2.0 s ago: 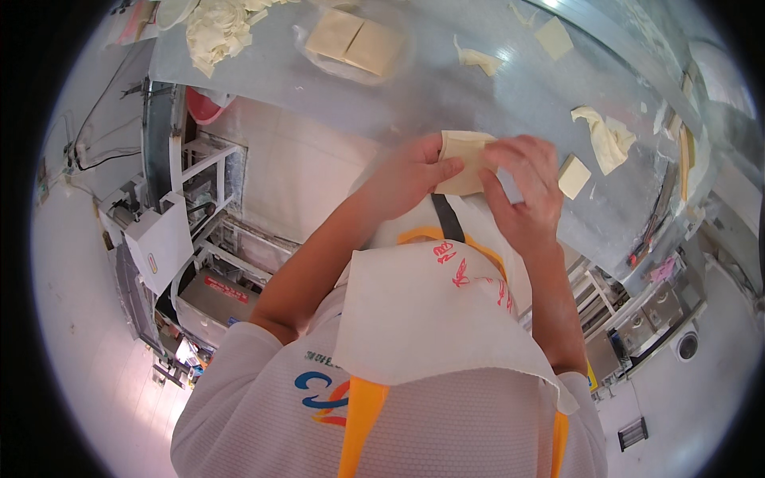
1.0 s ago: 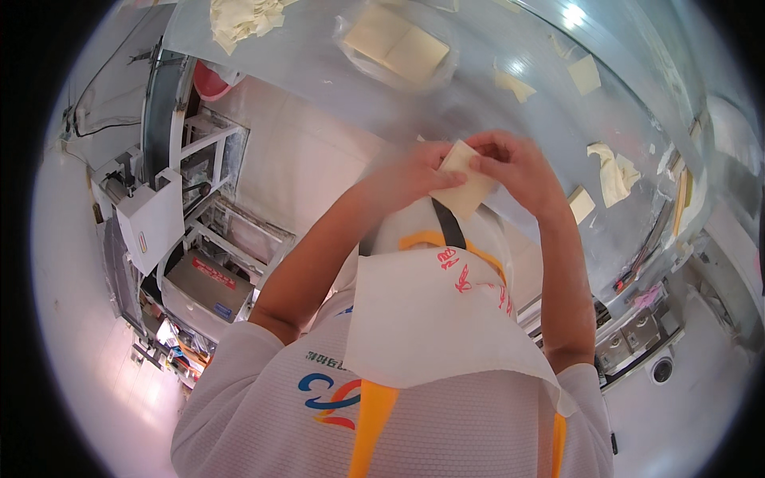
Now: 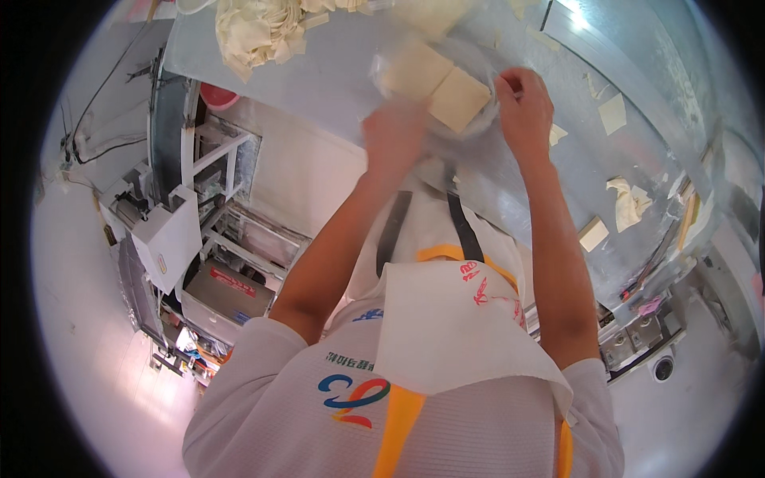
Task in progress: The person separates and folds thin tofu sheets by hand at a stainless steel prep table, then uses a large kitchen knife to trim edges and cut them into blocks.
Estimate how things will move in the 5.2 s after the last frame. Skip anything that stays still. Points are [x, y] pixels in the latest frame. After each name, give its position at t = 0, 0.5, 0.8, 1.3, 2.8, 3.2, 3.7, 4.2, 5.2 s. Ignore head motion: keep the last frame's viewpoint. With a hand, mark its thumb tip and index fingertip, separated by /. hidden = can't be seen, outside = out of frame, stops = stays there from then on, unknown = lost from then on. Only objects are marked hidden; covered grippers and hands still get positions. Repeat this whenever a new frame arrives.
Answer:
square stack of tofu sheets: [459, 99] [458, 99] [466, 103] [565, 190] hidden hidden hidden hidden hidden
clear plastic bag of tofu sheets: [436, 87] [437, 91] [442, 90] [528, 154] [630, 277] stops
square stack of tofu sheets: [593, 234] [593, 234] [593, 234] [593, 234] [589, 231] [550, 235] [505, 253] [537, 205] [541, 264]
left hand: [427, 103]/[411, 114] [385, 62]/[382, 62] [387, 47]/[394, 52] [506, 92]/[510, 100] [535, 251]/[529, 251] [522, 247]/[515, 246] [500, 251]/[503, 232] [536, 203]/[528, 180] [545, 285]/[533, 262]
right hand: [495, 85]/[504, 79] [500, 121]/[497, 123] [530, 132]/[520, 127] [614, 217]/[604, 204] [589, 225]/[597, 214] [556, 232]/[564, 224] [533, 225]/[521, 224] [575, 230]/[558, 227] [555, 211]/[510, 214]

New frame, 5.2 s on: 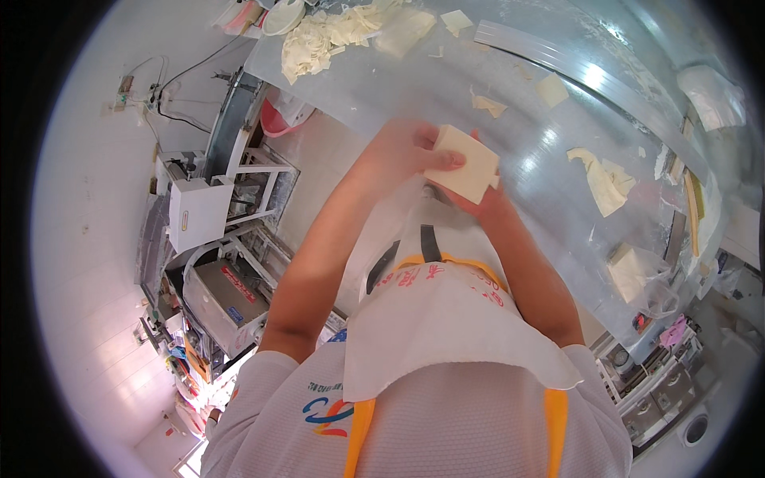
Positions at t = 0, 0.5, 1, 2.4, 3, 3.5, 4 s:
square stack of tofu sheets: [461, 164] [449, 152] [485, 135] [297, 304] [283, 307] [278, 310] [250, 314]
left hand: [454, 159]/[447, 152] [405, 149]/[418, 150] [418, 197]/[421, 204] [286, 319]/[287, 324] [289, 319]/[293, 324] [289, 319]/[295, 324] [277, 299]/[288, 296]
right hand: [478, 135]/[434, 135] [473, 142]/[467, 127] [488, 130]/[497, 118] [305, 302]/[304, 290] [290, 305]/[288, 292] [286, 308]/[284, 296] [257, 312]/[259, 300]

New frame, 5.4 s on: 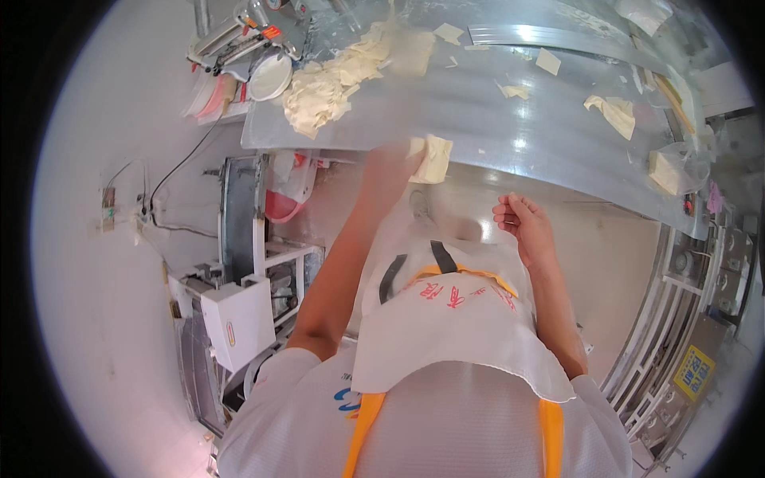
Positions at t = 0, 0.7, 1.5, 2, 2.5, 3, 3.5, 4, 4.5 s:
square stack of tofu sheets: [429, 159] [451, 100] [489, 88] [470, 68] [460, 67] [451, 69] [448, 76] stops
left hand: [417, 172]/[421, 162] [446, 95]/[435, 98] [480, 79]/[472, 83] [463, 45]/[484, 58] [463, 43]/[482, 49] [446, 46]/[481, 56] stops
right hand: [514, 201]/[501, 208] [508, 131]/[499, 137] [504, 76]/[489, 79] [470, 61]/[475, 62] [483, 53]/[482, 52] [464, 63]/[468, 46] [466, 72]/[464, 55] [465, 77]/[469, 63] [474, 73]/[476, 56]

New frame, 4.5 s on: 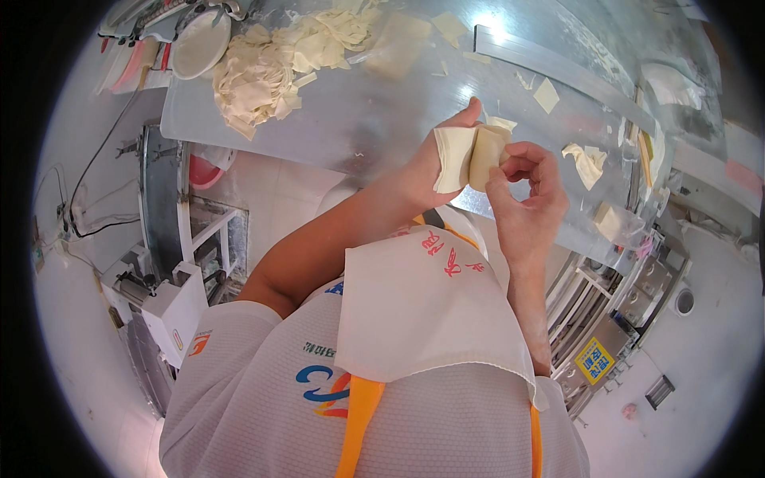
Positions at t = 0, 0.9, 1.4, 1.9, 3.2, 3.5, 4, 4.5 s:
square stack of tofu sheets: [465, 158] [461, 159] [450, 154] [436, 162] [443, 165] [436, 166] [427, 161] [376, 162]
thin stack of tofu sheets: hidden hidden hidden hidden hidden hidden [479, 171] [454, 146]
left hand: [468, 100]/[506, 135] [459, 106]/[489, 131] [444, 99]/[476, 124] [430, 111]/[464, 136] [429, 124]/[444, 140] [424, 116]/[439, 140] [409, 119]/[441, 132] [356, 128]/[380, 136]
right hand: [497, 172]/[510, 149] [557, 32]/[561, 13] [481, 151]/[487, 153] [480, 145]/[474, 140] [446, 156]/[451, 166] [451, 157]/[447, 161] [495, 169]/[493, 158] [468, 142]/[466, 141]

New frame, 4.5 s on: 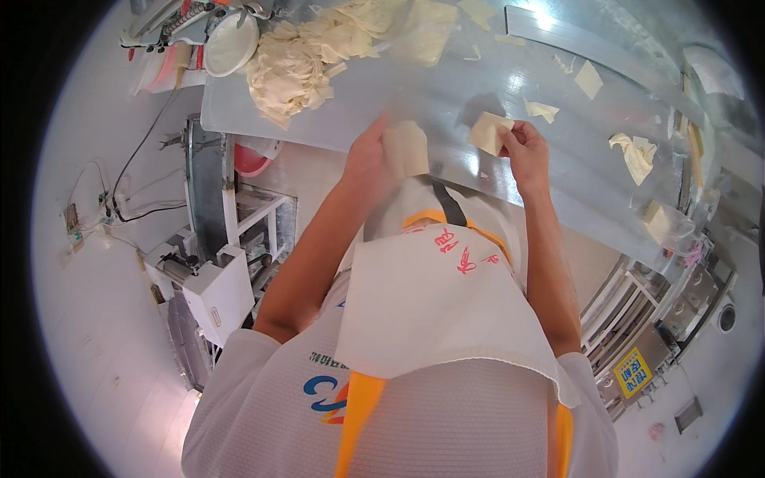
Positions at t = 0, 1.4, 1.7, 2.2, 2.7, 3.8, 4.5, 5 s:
square stack of tofu sheets: [406, 149] [442, 162] [454, 154] [481, 141] [417, 117] [397, 113] stops
thin square tofu sheet: hidden hidden [481, 168] [555, 165] [545, 175] [490, 154] [478, 147] [479, 133]
left hand: [384, 116]/[411, 123] [428, 114]/[470, 132] [439, 115]/[473, 128] [490, 153]/[489, 137] [408, 116]/[403, 105] [486, 155]/[481, 148] [469, 142]/[463, 138] [469, 135]/[460, 127]
right hand: [505, 129]/[504, 129] [456, 172]/[455, 164] [499, 183]/[502, 171] [574, 170]/[577, 166] [560, 171]/[562, 169] [500, 158]/[495, 153] [490, 147]/[487, 145] [488, 140]/[492, 140]

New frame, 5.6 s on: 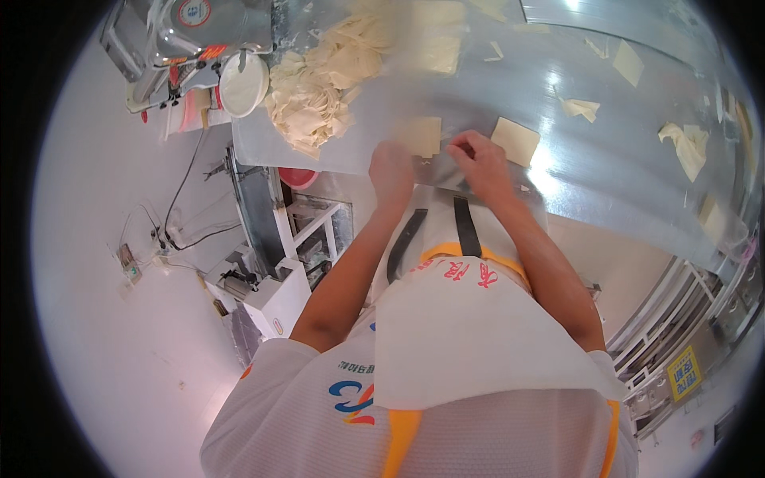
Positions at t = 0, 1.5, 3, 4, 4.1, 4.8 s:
left hand: [405, 153]/[400, 148] [409, 143]/[402, 138] [411, 141]/[405, 142] [407, 139]/[402, 140] [407, 139]/[402, 139] [407, 133]/[402, 134]
right hand: [454, 148]/[459, 145] [446, 134]/[459, 122] [442, 126]/[451, 127] [440, 126]/[445, 129] [439, 126]/[444, 129] [446, 129]/[459, 125]

